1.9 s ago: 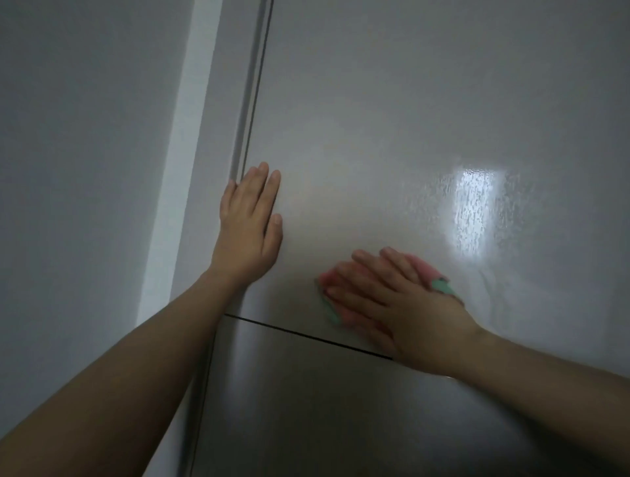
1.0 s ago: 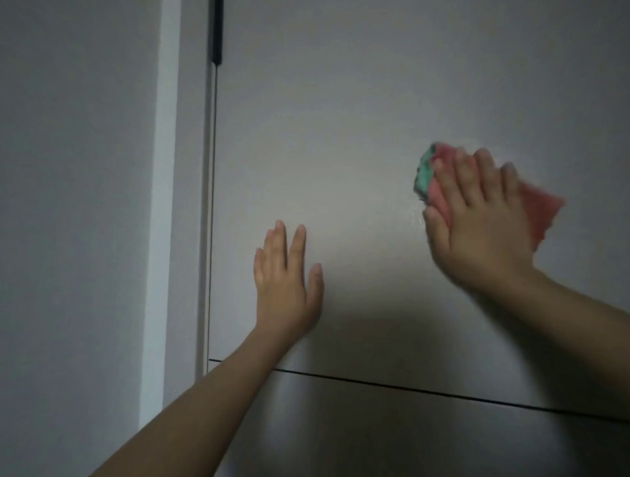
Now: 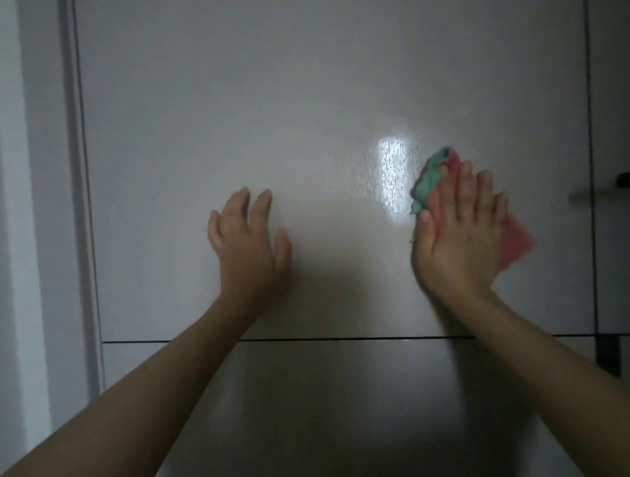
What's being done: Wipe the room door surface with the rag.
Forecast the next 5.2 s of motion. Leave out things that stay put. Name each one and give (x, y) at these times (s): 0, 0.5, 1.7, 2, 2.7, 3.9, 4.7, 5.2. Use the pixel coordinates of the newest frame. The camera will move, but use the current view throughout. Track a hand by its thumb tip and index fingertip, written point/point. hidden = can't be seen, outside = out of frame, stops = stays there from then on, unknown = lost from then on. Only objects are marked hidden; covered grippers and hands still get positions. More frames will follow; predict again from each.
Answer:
pink and green rag: (465, 209) (524, 244) (569, 181) (570, 261) (548, 317) (305, 393) (212, 301) (196, 339)
left hand: (280, 227)/(262, 195) (390, 203)/(376, 163) (396, 201)/(381, 158) (397, 204)/(384, 160) (409, 267)/(391, 230) (239, 428)/(209, 401) (182, 459)/(161, 431) outside/(126, 471)
right hand: (428, 211)/(452, 167) (491, 237)/(525, 199) (545, 172)/(583, 133) (537, 260)/(560, 216) (511, 314)/(537, 275) (290, 419)/(264, 386) (194, 321)/(179, 281) (182, 360)/(160, 333)

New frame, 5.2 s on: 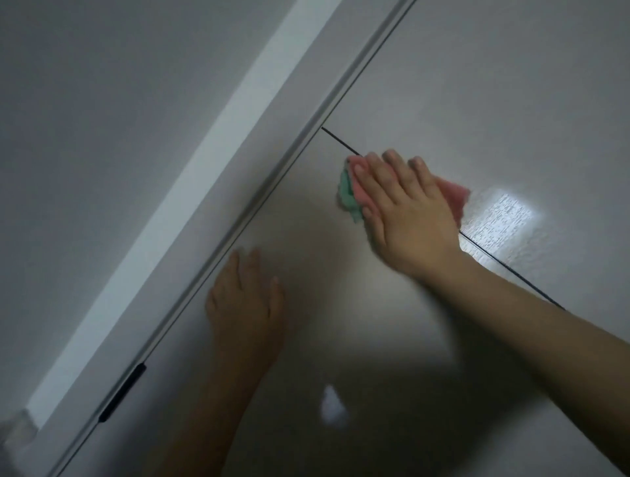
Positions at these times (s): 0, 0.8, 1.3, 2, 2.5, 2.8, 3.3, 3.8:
pink and green rag: (399, 192) (291, 411) (279, 430) (264, 448) outside (213, 460) (193, 458) outside
left hand: (278, 277)/(253, 245) (217, 361)/(217, 318) (212, 360)/(210, 319) (175, 385)/(175, 347) (157, 421)/(163, 376) (154, 425)/(159, 382) (131, 434)/(144, 382) (105, 447)/(137, 385)
right hand: (372, 199)/(370, 159) (273, 427)/(255, 394) (268, 444)/(247, 414) (255, 465)/(236, 432) outside/(213, 472) outside/(188, 449) outside/(170, 451) outside

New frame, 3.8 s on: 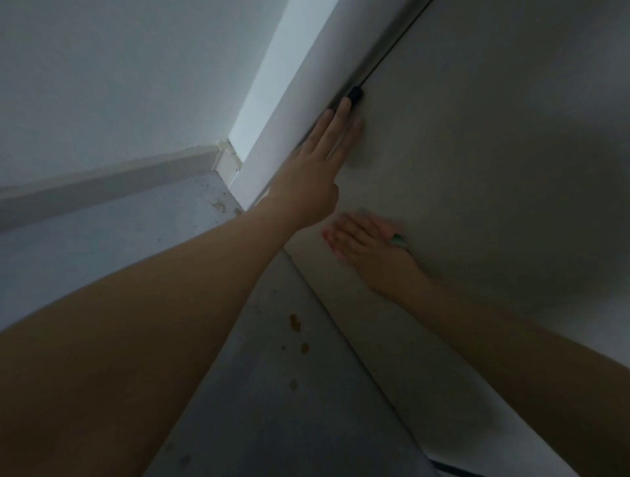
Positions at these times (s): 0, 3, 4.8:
pink and green rag: (362, 238) (363, 252) (379, 351)
left hand: (319, 179)/(354, 118) (313, 208)/(331, 139) (372, 220)/(352, 174)
right hand: (358, 252)/(348, 232) (351, 276)/(339, 260) (373, 350)/(373, 321)

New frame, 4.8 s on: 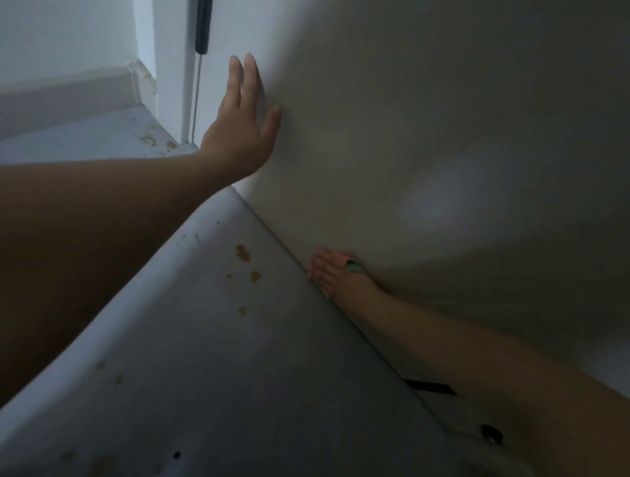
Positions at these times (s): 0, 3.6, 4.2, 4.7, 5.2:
pink and green rag: (333, 269) hidden (501, 308) (482, 358) (466, 398)
left hand: (278, 106)/(247, 53) (350, 183)/(316, 161) (376, 194)/(336, 172) (376, 189)/(332, 171) (370, 189)/(328, 172)

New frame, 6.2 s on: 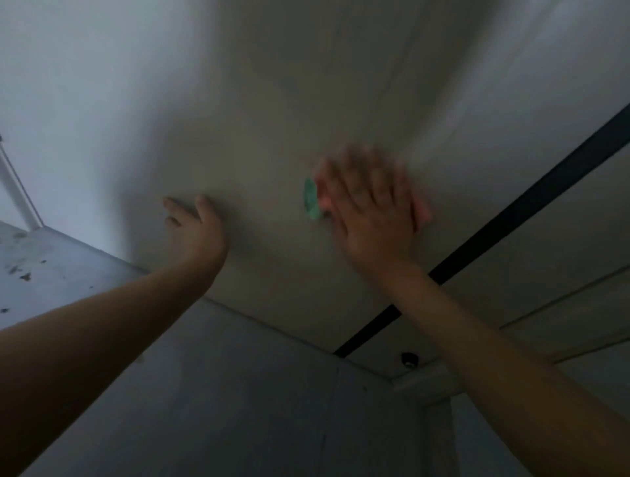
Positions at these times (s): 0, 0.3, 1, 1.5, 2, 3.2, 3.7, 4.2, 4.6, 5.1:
pink and green rag: (364, 197) (351, 236) (395, 169) (407, 82) (396, 27) outside outside outside (608, 178) (545, 237)
left hand: (195, 198)/(160, 200) (219, 188)/(178, 184) (295, 119)/(252, 68) (282, 25)/outside outside outside outside (531, 64)/outside (505, 136)/(523, 41) (505, 137)/(523, 47)
right hand: (332, 195)/(331, 157) (331, 242)/(306, 215) (358, 175)/(355, 130) (362, 72)/(367, 13) (359, 54)/outside unknown

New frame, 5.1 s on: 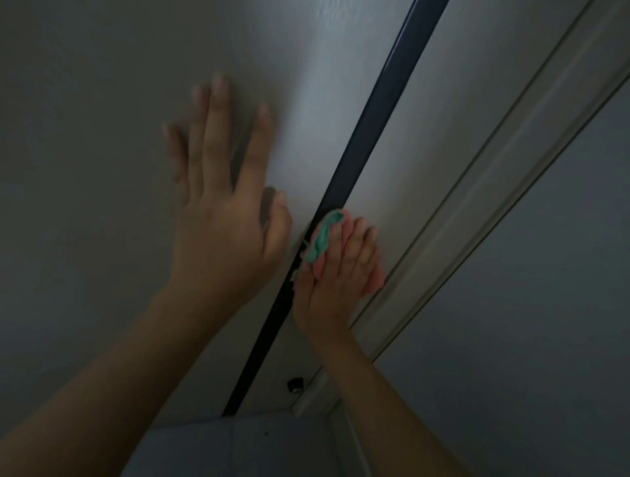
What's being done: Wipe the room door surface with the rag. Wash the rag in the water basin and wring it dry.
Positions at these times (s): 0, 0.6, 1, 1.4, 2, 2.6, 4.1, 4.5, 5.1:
pink and green rag: (341, 254) (372, 207) (335, 292) (287, 322) (292, 204) outside hidden outside hidden
left hand: (270, 182)/(249, 102) (264, 180)/(255, 105) (250, 193)/(252, 121) (248, 193)/(250, 123) (207, 120)/(213, 46) outside unknown
right hand: (312, 255)/(345, 220) (354, 203)/(392, 167) (310, 289)/(336, 257) (263, 326)/(275, 293) (261, 213)/(280, 157) unknown

